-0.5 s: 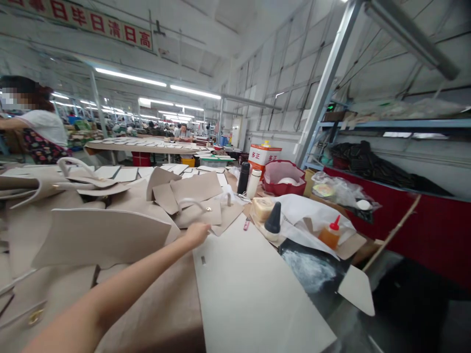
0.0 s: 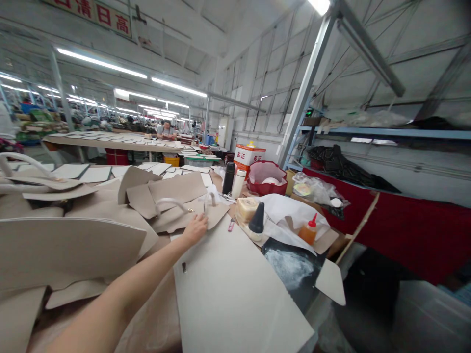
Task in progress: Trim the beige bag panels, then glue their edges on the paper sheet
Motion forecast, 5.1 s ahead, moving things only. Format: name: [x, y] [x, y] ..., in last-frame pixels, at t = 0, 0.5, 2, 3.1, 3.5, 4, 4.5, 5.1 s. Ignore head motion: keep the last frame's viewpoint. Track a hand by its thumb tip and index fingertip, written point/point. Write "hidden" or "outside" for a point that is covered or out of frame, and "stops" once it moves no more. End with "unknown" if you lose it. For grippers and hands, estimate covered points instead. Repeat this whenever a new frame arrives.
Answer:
beige bag panel with handle: [211, 214] [204, 262] outside outside outside outside outside outside
left hand: [209, 229]/[210, 226] [182, 215]/[186, 217] [197, 247]/[192, 254] [188, 317]/[176, 341] [203, 328]/[198, 348] [185, 309]/[196, 286] [182, 317]/[180, 331] outside

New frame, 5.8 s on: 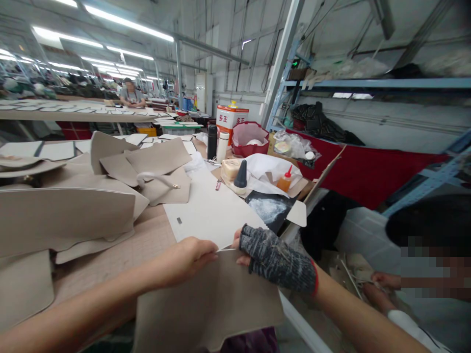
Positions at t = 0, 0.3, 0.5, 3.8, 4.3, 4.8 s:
beige bag panel with handle: [206, 299] [196, 304] [194, 303] hidden hidden hidden
beige bag panel with handle: [168, 186] [168, 186] [168, 186] hidden [237, 286] [232, 291]
left hand: [215, 257]/[209, 270] [209, 261]/[198, 275] [207, 261]/[195, 273] unknown
right hand: [238, 258]/[232, 252] [245, 262]/[235, 230] [241, 263]/[234, 246] [251, 236]/[253, 222] [267, 263]/[262, 263] [271, 284]/[266, 287]

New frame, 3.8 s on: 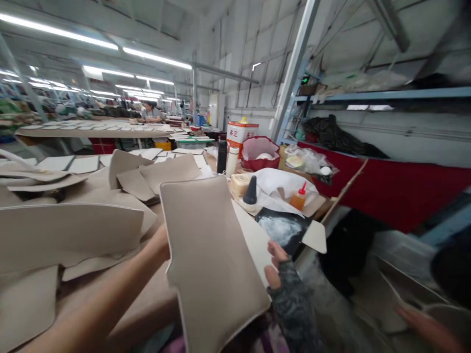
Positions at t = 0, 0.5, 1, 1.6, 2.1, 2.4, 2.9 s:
beige bag panel with handle: hidden [249, 328] [242, 333] [240, 339] [233, 339] [233, 335] [232, 339]
right hand: [262, 266]/[264, 248] [281, 303]/[275, 300] [286, 332]/[281, 335] [261, 333]/[263, 339] [253, 337]/[253, 341] [250, 336]/[250, 342] [247, 340]/[247, 341]

